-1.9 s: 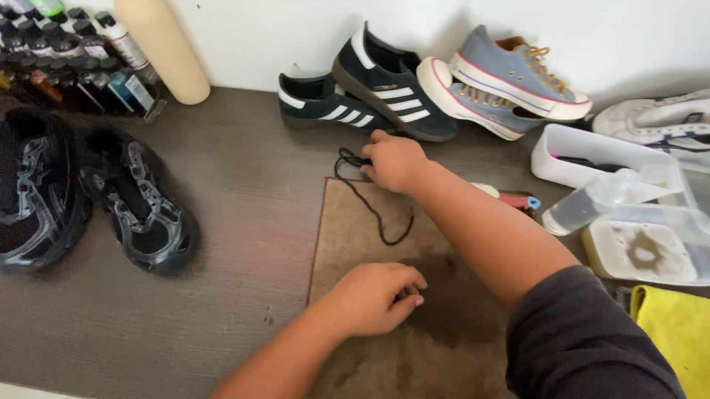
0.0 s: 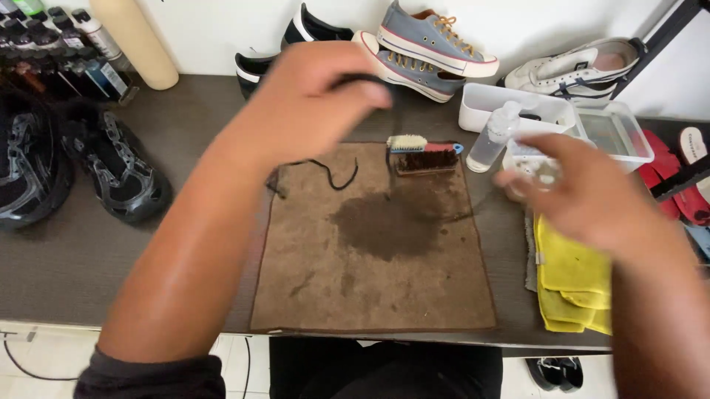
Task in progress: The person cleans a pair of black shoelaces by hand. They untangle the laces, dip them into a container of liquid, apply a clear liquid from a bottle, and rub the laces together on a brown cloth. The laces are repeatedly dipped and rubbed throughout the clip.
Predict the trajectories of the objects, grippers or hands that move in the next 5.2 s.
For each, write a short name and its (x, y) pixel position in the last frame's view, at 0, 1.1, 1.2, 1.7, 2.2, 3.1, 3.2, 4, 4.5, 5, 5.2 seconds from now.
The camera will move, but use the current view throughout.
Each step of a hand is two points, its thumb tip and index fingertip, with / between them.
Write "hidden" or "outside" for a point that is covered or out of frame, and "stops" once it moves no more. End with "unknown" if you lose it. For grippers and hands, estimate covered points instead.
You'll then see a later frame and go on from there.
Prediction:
black shoelaces: (372, 86) (428, 148) (436, 117) (476, 138) (425, 143) (403, 182) (410, 164) (383, 170) (357, 185) (335, 184) (365, 198)
left hand: (379, 94)/(383, 104) (438, 180)/(462, 141) (423, 137)/(428, 147) (473, 96)/(489, 90) (403, 93)/(419, 85) (412, 190)/(425, 193) (393, 174)/(399, 199) (394, 146)/(418, 161) (303, 115)/(319, 129) (305, 132)/(323, 141) (361, 148)/(374, 170)
right hand: (499, 175)/(520, 141) (426, 132)/(421, 138) (459, 98)/(456, 106) (407, 192)/(417, 169) (391, 199)/(390, 211) (423, 173)/(430, 183) (438, 158)/(440, 175) (398, 193)/(389, 171) (410, 207)/(401, 203) (449, 190)/(443, 188) (418, 211)/(414, 207)

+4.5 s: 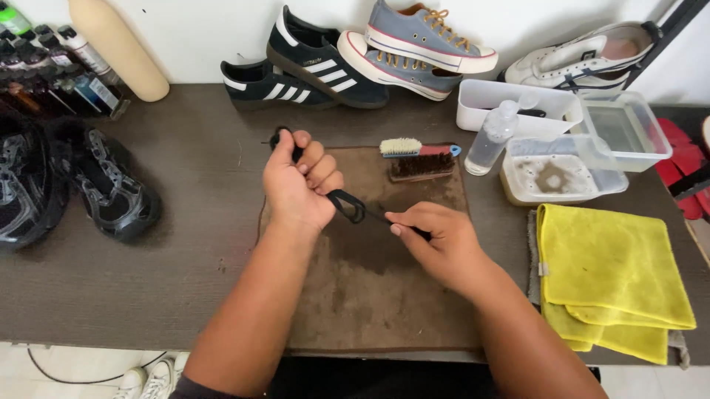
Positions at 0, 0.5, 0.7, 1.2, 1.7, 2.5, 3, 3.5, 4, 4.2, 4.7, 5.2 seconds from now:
black shoelaces: (342, 203) (322, 200) (351, 217) (402, 219) (381, 237) (409, 208) (397, 210) (384, 195) (518, 146) (613, 132) (407, 209) (400, 209)
left hand: (285, 129)/(301, 144) (289, 145)/(308, 155) (349, 161)/(363, 183) (404, 189)/(395, 244) (353, 181)/(416, 219) (411, 212)/(418, 224) (388, 190)/(401, 214) (379, 194)/(387, 199) (410, 205)/(418, 206) (439, 239)/(438, 228) (404, 202)/(430, 202) (394, 199)/(404, 211)
right hand: (398, 224)/(389, 220) (439, 207)/(431, 206) (406, 229)/(401, 226) (415, 214)/(415, 207) (386, 239)/(377, 219) (416, 211)/(416, 206) (404, 216)/(406, 212) (387, 222)/(386, 199) (541, 176)/(534, 159) (624, 142)/(629, 125) (414, 231)/(416, 225) (393, 235)/(401, 215)

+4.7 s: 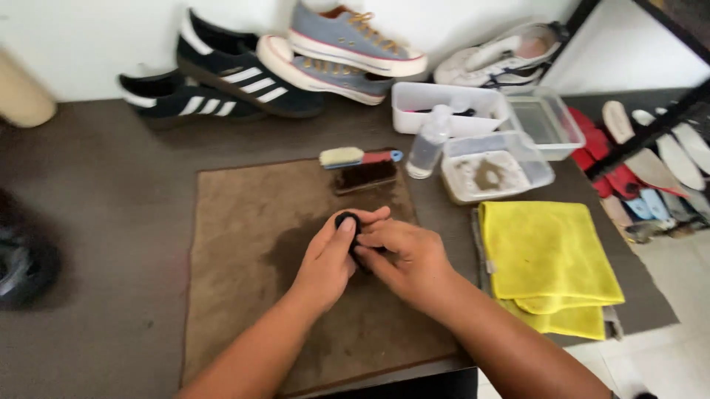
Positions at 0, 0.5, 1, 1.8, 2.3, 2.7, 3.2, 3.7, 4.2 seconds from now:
black shoelaces: (349, 227) (342, 229) (341, 223) (332, 235) (341, 228) (347, 230) (356, 239) (494, 149) (469, 165)
left hand: (346, 220)/(372, 217) (335, 218)/(348, 230) (342, 222)/(363, 224) (324, 239)/(335, 228) (340, 230)/(353, 219) (346, 233)/(354, 226) (349, 240)/(356, 226) (348, 240)/(370, 223) (361, 241)/(387, 236)
right hand: (360, 250)/(361, 243) (339, 257)/(344, 236) (364, 260)/(352, 233) (341, 265)/(344, 236) (351, 253)/(346, 231) (360, 245)/(358, 238) (361, 250)/(360, 243) (499, 160)/(504, 149) (482, 169)/(480, 161)

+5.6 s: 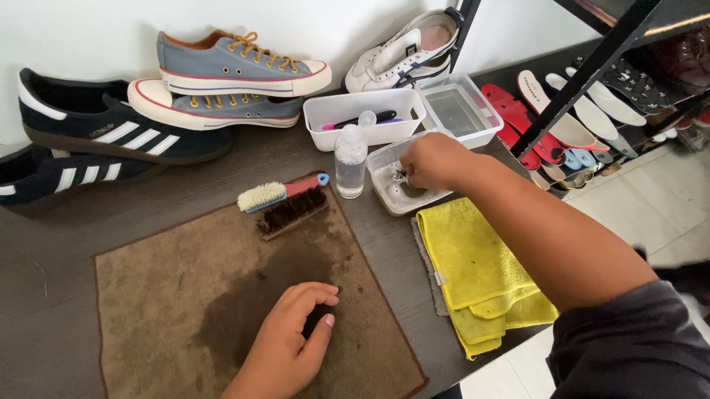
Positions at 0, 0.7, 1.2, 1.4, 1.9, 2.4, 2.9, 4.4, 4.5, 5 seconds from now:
black shoelaces: (402, 177) (402, 179) (402, 180) (402, 180) (401, 178) (400, 179) (399, 176) (418, 134) (425, 130) (426, 139)
right hand: (418, 181)/(418, 179) (418, 181)/(417, 180) (420, 180)/(417, 181) (417, 181)/(418, 180) (414, 179)/(415, 180) (419, 178)/(417, 179) (412, 180)/(415, 176) (424, 144)/(438, 141) (427, 141)/(441, 130) (434, 144)/(423, 136)

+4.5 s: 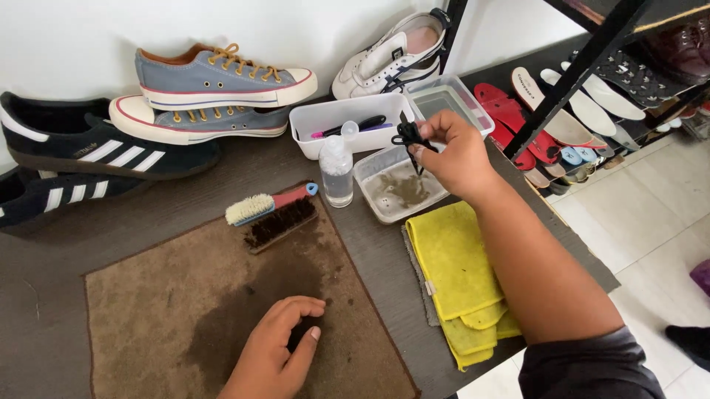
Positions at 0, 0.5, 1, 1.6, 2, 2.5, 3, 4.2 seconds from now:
black shoelaces: (410, 137) (412, 147) (414, 145) (424, 145) (415, 151) (411, 146) (406, 140) (414, 148)
right hand: (413, 149)/(427, 137) (421, 151)/(409, 143) (422, 151)/(402, 149) (404, 135)/(408, 148) (415, 112)/(410, 159) (388, 142)/(405, 151) (392, 133)/(400, 159) (413, 115)/(422, 154)

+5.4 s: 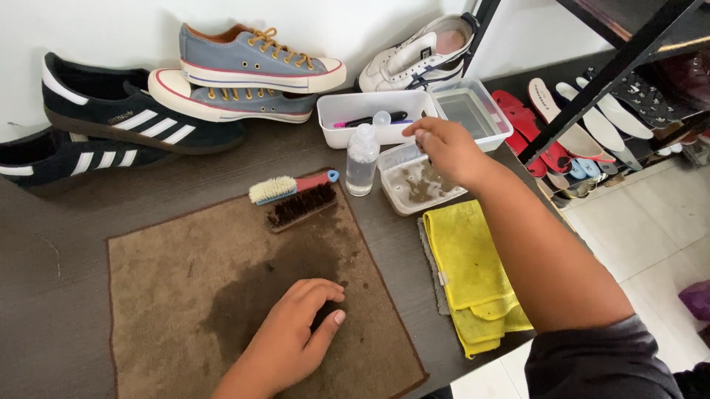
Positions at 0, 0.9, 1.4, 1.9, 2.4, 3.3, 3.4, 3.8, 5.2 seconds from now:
black shoelaces: (426, 137) (427, 128) (430, 128) (429, 128) (432, 131) (430, 131) (434, 128) (395, 175) (271, 292)
left hand: (341, 310)/(345, 305) (339, 313)/(341, 306) (340, 316)/(344, 307) (340, 314)/(344, 308) (341, 317)/(344, 308) (334, 313)/(343, 307) (336, 314)/(344, 307) (310, 293)/(324, 281) (266, 271)/(276, 255)
right hand: (423, 132)/(406, 138) (418, 122)/(431, 150) (426, 122)/(445, 149) (431, 124)/(448, 150) (436, 124)/(454, 149) (436, 118)/(451, 145) (442, 111)/(437, 138) (399, 177)/(386, 167) (347, 170)/(381, 141)

